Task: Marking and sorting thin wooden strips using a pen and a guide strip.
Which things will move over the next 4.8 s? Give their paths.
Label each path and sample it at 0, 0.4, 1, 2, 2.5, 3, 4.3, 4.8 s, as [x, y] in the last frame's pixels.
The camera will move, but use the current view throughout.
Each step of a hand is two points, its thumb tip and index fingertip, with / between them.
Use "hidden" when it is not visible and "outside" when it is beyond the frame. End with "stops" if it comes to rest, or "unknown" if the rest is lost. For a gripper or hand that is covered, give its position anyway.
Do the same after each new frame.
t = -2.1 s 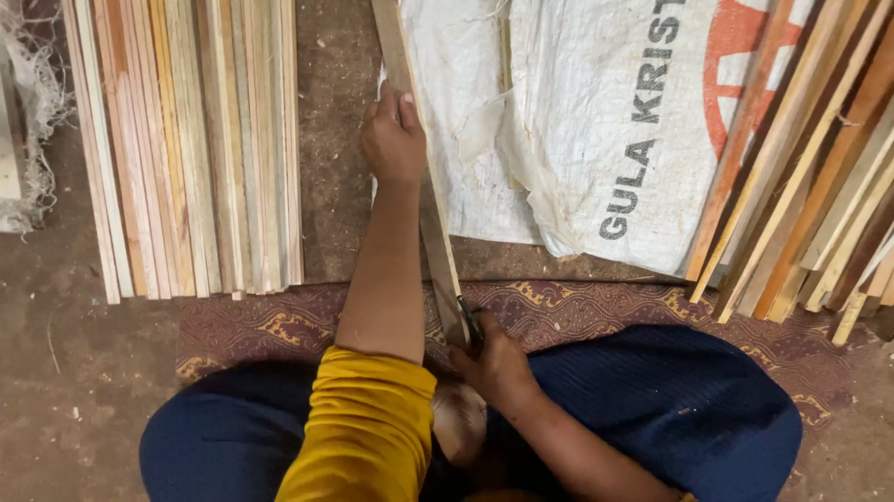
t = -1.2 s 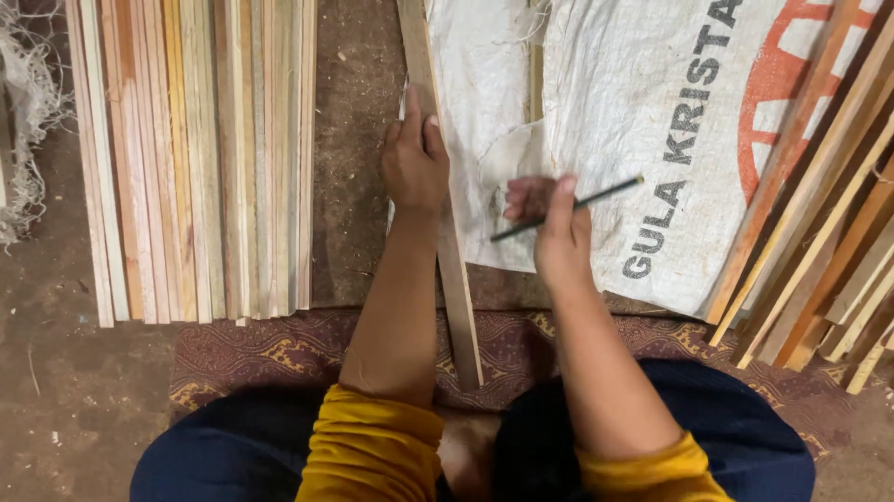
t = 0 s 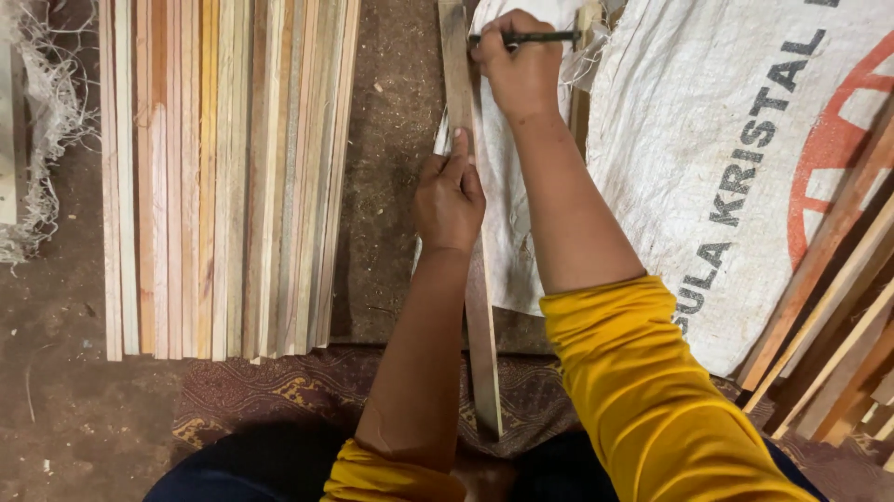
dark green pen: [525, 38] [533, 175] [554, 426] [510, 373] [581, 342] [408, 30] [338, 11] [530, 286]
flat brown guide strip: [468, 202] [470, 210] [475, 215] [445, 203] stops
pale yellow wooden strip: [481, 202] [481, 209] [487, 219] [479, 199] [494, 283] [348, 90] [314, 75] hidden
left hand: [463, 169]/[465, 136] [471, 161]/[468, 130] [469, 146]/[468, 116] [495, 312]/[489, 295] [502, 364]/[489, 342] [361, 334]/[343, 296] [304, 244]/[241, 202] [404, 276]/[365, 231]
right hand: [493, 34]/[485, 37] [501, 166]/[497, 172] [514, 398]/[511, 396] [486, 395]/[504, 387] [537, 348]/[527, 354] [354, 77]/[365, 86] [299, 41]/[325, 84] [507, 309]/[502, 319]

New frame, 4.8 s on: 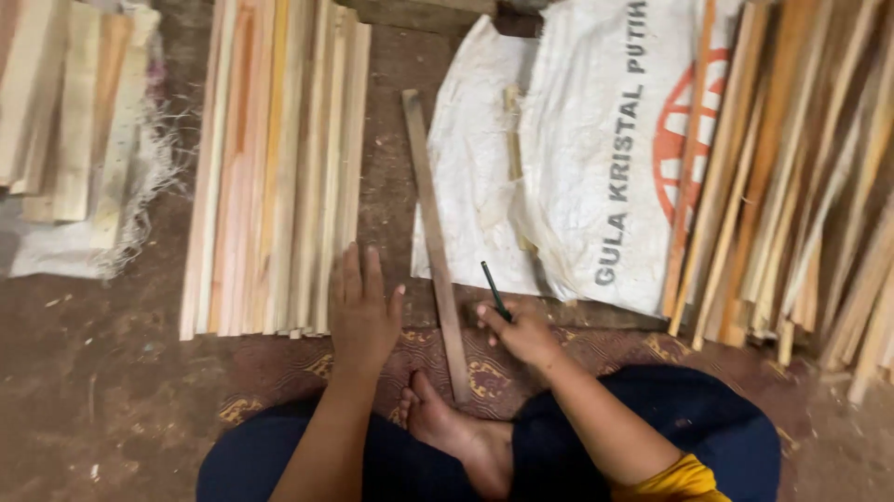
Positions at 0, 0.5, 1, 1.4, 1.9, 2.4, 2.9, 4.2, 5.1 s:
dark green pen: [496, 293] [662, 269] [663, 279] [510, 348] [519, 343] [507, 374] [502, 370] [520, 362] [517, 364]
flat brown guide strip: [436, 247] [440, 244] [423, 244] [426, 251] [441, 256] [467, 249] [473, 239] stops
pinkish wooden strip: [690, 153] [695, 133] [654, 151] [484, 254] [488, 254] [482, 251] [481, 240] stops
left hand: [402, 290]/[374, 252] [462, 310]/[439, 275] [435, 301]/[429, 295] [437, 304]/[436, 299] [452, 307]/[452, 307] [469, 264]/[472, 269] [471, 216]/[465, 215] [471, 217]/[465, 214] [470, 220]/[460, 208]
right hand: [481, 312]/[480, 323] [653, 286]/[679, 276] [639, 295]/[648, 296] [504, 362]/[505, 366] [508, 362]/[512, 361] [494, 389]/[494, 385] [492, 381]/[495, 381] [515, 374]/[512, 387] [510, 379]/[501, 385]

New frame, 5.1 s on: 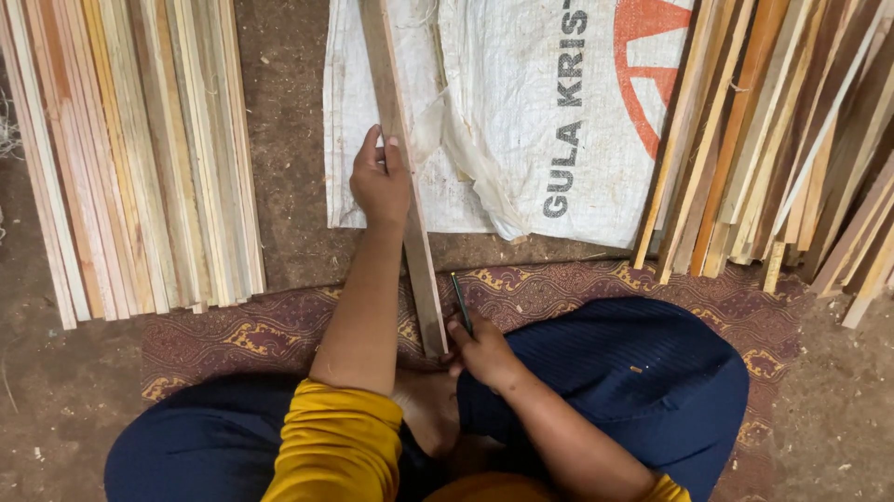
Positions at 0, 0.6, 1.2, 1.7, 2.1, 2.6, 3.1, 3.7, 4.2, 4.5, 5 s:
dark green pen: [462, 307] [466, 304] [470, 305] [472, 305] [471, 305] [475, 302] [456, 300] [447, 8] outside outside [437, 117]
flat brown guide strip: [401, 167] [404, 173] [404, 174] [405, 176] [404, 174] [404, 176] [408, 167] [410, 186] [411, 189] [412, 190] [416, 179]
right hand: [453, 325]/[446, 330] [451, 327]/[448, 332] [445, 333]/[449, 332] [444, 333]/[451, 331] [444, 333]/[451, 332] [444, 330]/[450, 330] [449, 325]/[452, 333] [409, 2]/outside outside outside/[386, 1] [405, 116]/[406, 118]

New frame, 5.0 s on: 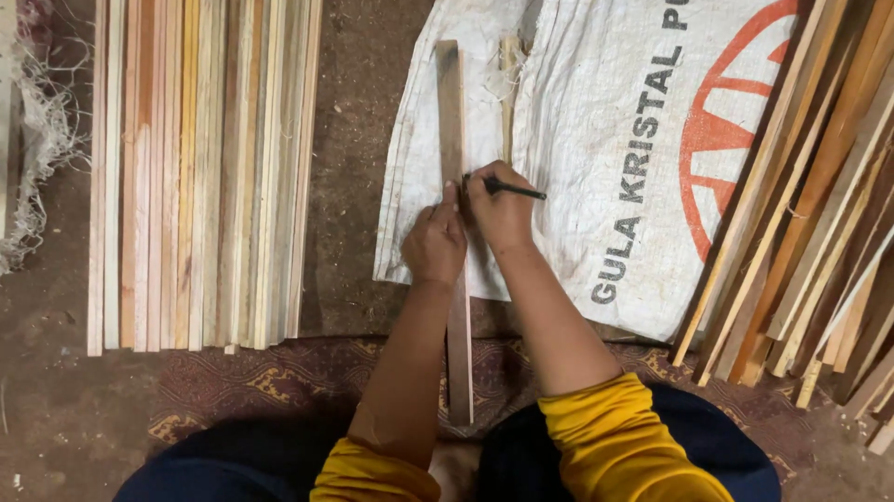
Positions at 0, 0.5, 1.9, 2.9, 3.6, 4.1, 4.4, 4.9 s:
dark green pen: [506, 187] [518, 322] [476, 380] [381, 101] outside outside outside [336, 245]
flat brown guide strip: [454, 227] [456, 229] [434, 230] [440, 206] stops
pinkish wooden strip: [465, 227] [467, 236] [460, 244] [344, 246] [163, 73] [64, 59] [59, 59] [95, 88]
left hand: [452, 210]/[453, 182] [454, 207]/[453, 180] [439, 212]/[430, 188] [360, 339]/[356, 320] [194, 272]/[179, 261] [119, 273]/[101, 269] [115, 270]/[95, 264] [140, 265]/[69, 246]
right hand: [474, 181]/[475, 183] [478, 312]/[480, 312] [453, 406]/[472, 397] [352, 142]/[357, 145] outside/[202, 6] [115, 10]/[127, 8] [110, 7]/[120, 12] [318, 264]/[325, 263]

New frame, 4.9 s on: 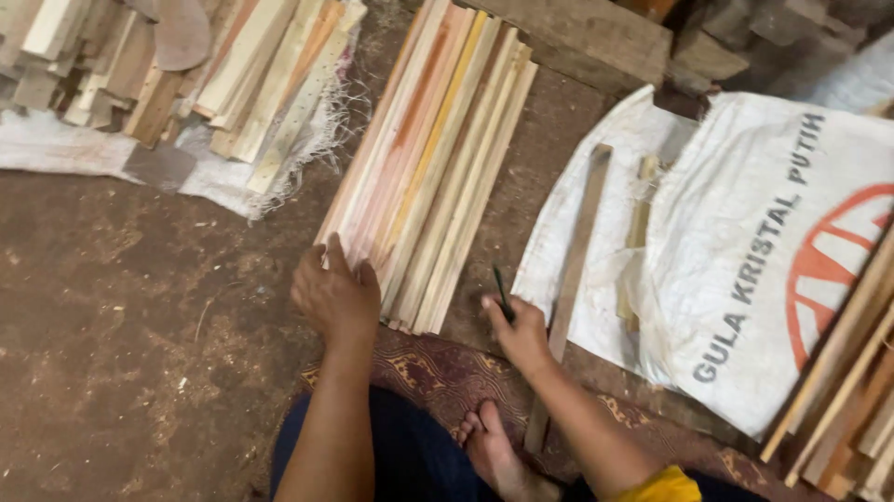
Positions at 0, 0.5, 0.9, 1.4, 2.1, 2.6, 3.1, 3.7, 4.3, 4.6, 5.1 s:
dark green pen: [503, 296] [795, 400] [768, 395] [754, 412] [580, 404] [587, 403] [569, 417] [608, 421] [583, 422] [579, 418] [577, 417]
flat brown guide strip: [567, 296] [567, 296] [566, 287] [555, 281] [542, 279] [542, 268] [539, 265] [529, 267] [543, 266] [538, 267] [535, 270]
orange wooden strip: outside outside [887, 302] [866, 305] [623, 290] [628, 295] [594, 287] [590, 309] [592, 282] [584, 277] [582, 278]
left hand: [364, 267]/[334, 239] [562, 360]/[544, 329] [562, 352]/[553, 339] [564, 342]/[558, 333] [558, 333]/[554, 337] [560, 332]/[554, 330] [558, 327]/[552, 323] [554, 327]/[548, 328] [560, 239]/[557, 236] [551, 230]/[543, 226] [546, 236]/[534, 219]
right hand: [484, 307]/[486, 308] [772, 399]/[786, 400] [755, 422]/[777, 435] [709, 432]/[712, 428] [573, 428]/[583, 426] [570, 434]/[588, 424] [562, 431]/[577, 427] [588, 431]/[592, 432] [566, 447]/[566, 439] [562, 441]/[560, 441] [560, 443]/[561, 435]

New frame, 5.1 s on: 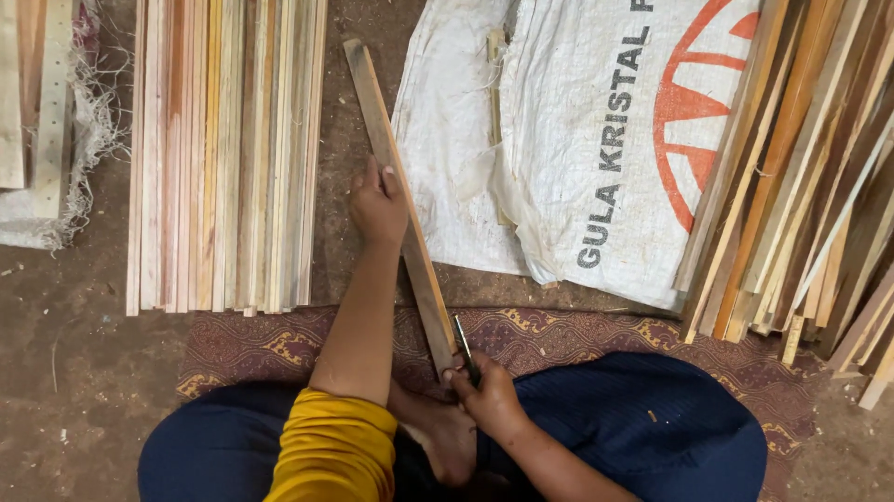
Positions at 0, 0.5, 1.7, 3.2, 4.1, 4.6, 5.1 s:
dark green pen: [465, 349] [471, 356] [475, 347] [489, 347] [492, 348] [491, 347] [499, 301]
right hand: [450, 380]/[453, 371] [463, 373]/[467, 372] [461, 371]/[458, 369] [462, 369]/[463, 369] [463, 370]/[466, 372] [458, 369]/[461, 370] [485, 316]/[474, 324]

